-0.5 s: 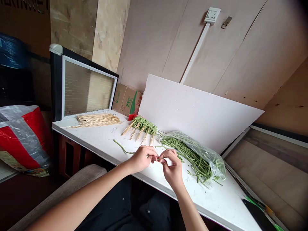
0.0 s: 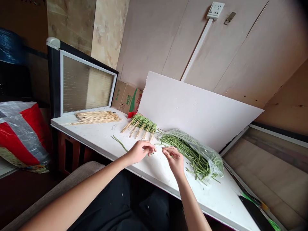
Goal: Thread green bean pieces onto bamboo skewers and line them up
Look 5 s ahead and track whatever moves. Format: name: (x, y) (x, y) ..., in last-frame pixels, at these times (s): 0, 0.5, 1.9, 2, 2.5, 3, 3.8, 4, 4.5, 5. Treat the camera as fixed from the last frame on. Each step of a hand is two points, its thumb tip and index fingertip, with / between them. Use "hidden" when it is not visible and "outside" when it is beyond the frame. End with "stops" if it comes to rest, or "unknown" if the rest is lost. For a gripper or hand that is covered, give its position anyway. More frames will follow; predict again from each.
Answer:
long green bean: (132, 152) (124, 147) (122, 145) (122, 145) (122, 145) (122, 146) (122, 145) (122, 145) (122, 145) (130, 150)
left hand: (154, 148)/(156, 152) (143, 152)/(143, 155) unknown
right hand: (163, 151)/(162, 150) (157, 156)/(156, 152) (146, 162)/(146, 152) (145, 161)/(147, 151) (143, 158)/(144, 152) (144, 159)/(144, 152) (147, 160)/(147, 152) (150, 158)/(154, 145) (152, 156)/(156, 144) (150, 154)/(148, 151)

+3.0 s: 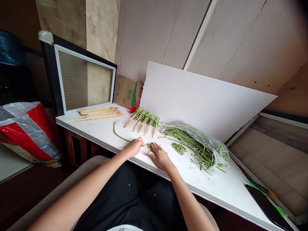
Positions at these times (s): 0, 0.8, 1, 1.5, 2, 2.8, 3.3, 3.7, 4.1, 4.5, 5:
long green bean: (126, 140) (126, 140) (126, 139) (126, 139) (133, 144) (134, 145) (137, 148) (138, 143) (137, 143) (137, 147) (138, 147)
left hand: (139, 145)/(146, 146) (140, 145)/(146, 147) (140, 145)/(146, 146) (142, 145)/(148, 141) (151, 151)/(157, 135) (158, 145)/(159, 150) (160, 146)/(158, 153) (161, 142)/(160, 147) (159, 144)/(160, 150) (161, 146)/(160, 151) (163, 144)/(162, 148)
right hand: (148, 152)/(148, 146) (151, 153)/(151, 145) (154, 150)/(157, 138) (155, 149)/(159, 137) (154, 147)/(151, 144) (161, 143)/(160, 146) (164, 147)/(162, 148) (162, 144)/(162, 142) (164, 145)/(160, 147) (162, 145)/(161, 148) (167, 141)/(166, 141)

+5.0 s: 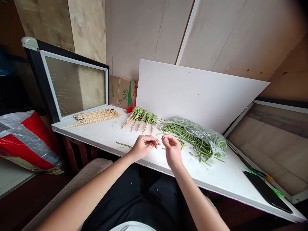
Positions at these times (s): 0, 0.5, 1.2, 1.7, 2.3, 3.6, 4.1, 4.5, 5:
long green bean: (135, 146) (131, 146) (132, 142) (133, 148) (135, 147) (136, 147) (140, 147) (140, 148) (141, 158)
short green bean piece: (164, 137) (165, 148) stops
left hand: (159, 141)/(159, 145) (154, 140)/(158, 140) (155, 144)/(157, 138) (157, 145)/(158, 140) (157, 143)/(158, 143) (156, 145)/(156, 145) (153, 145)/(155, 149) (156, 145)/(155, 150) (158, 142)/(153, 149)
right hand: (163, 137)/(163, 138) (164, 145)/(165, 146) (165, 139)/(162, 140) (159, 143)/(158, 141) (158, 143)/(158, 143) (158, 142)/(157, 144) (156, 144)/(157, 145) (157, 142)/(157, 145) (165, 140)/(163, 144)

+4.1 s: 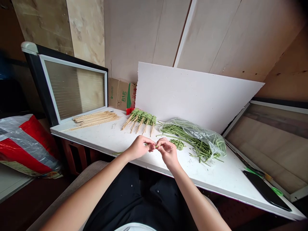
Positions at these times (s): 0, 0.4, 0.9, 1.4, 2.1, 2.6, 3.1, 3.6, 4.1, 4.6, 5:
long green bean: (140, 149) (140, 150) (141, 160) (133, 142) (137, 145) (147, 146) (147, 146) (139, 153) (137, 150) (136, 149) (142, 146)
left hand: (153, 147)/(155, 150) (155, 146)/(154, 151) (158, 143)/(152, 150) (146, 133)/(145, 140) (152, 142)/(153, 137) (157, 152)/(158, 141) (158, 146)/(158, 148) (159, 146)/(158, 152) (155, 140)/(158, 142) (153, 139)/(157, 139) (155, 144)/(155, 139)
right hand: (156, 145)/(156, 147) (157, 144)/(157, 147) (164, 141)/(162, 145) (168, 141)/(166, 140) (166, 141)/(164, 139) (156, 146)/(156, 146) (158, 144)/(158, 146) (162, 143)/(160, 144) (168, 144)/(165, 144) (170, 143)/(165, 141) (156, 145)/(155, 140)

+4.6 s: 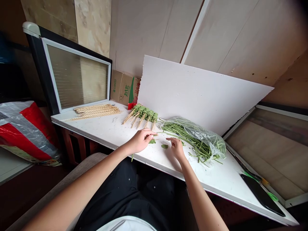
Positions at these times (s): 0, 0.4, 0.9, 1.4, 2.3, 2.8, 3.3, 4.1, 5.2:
long green bean: (137, 145) (143, 142) (147, 140) (148, 141) (140, 143) (137, 146) (142, 142) (146, 141) (149, 143)
left hand: (154, 136)/(158, 136) (156, 141)/(157, 137) (159, 141)/(158, 140) (159, 142)/(160, 142) (157, 142)/(156, 146) (156, 141)/(154, 141) (155, 145)/(153, 146) (157, 143)/(156, 135) (158, 144)/(156, 146)
right hand: (170, 142)/(166, 140) (157, 143)/(156, 137) (159, 141)/(159, 140) (163, 140)/(160, 141) (171, 135)/(170, 137) (169, 142)/(167, 142) (171, 142)/(166, 140) (162, 139)/(160, 138) (167, 140)/(166, 142)

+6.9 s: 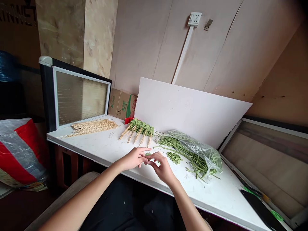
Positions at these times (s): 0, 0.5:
left hand: (149, 160)/(151, 149) (149, 155)/(148, 156)
right hand: (148, 161)/(145, 159) (153, 156)/(152, 155)

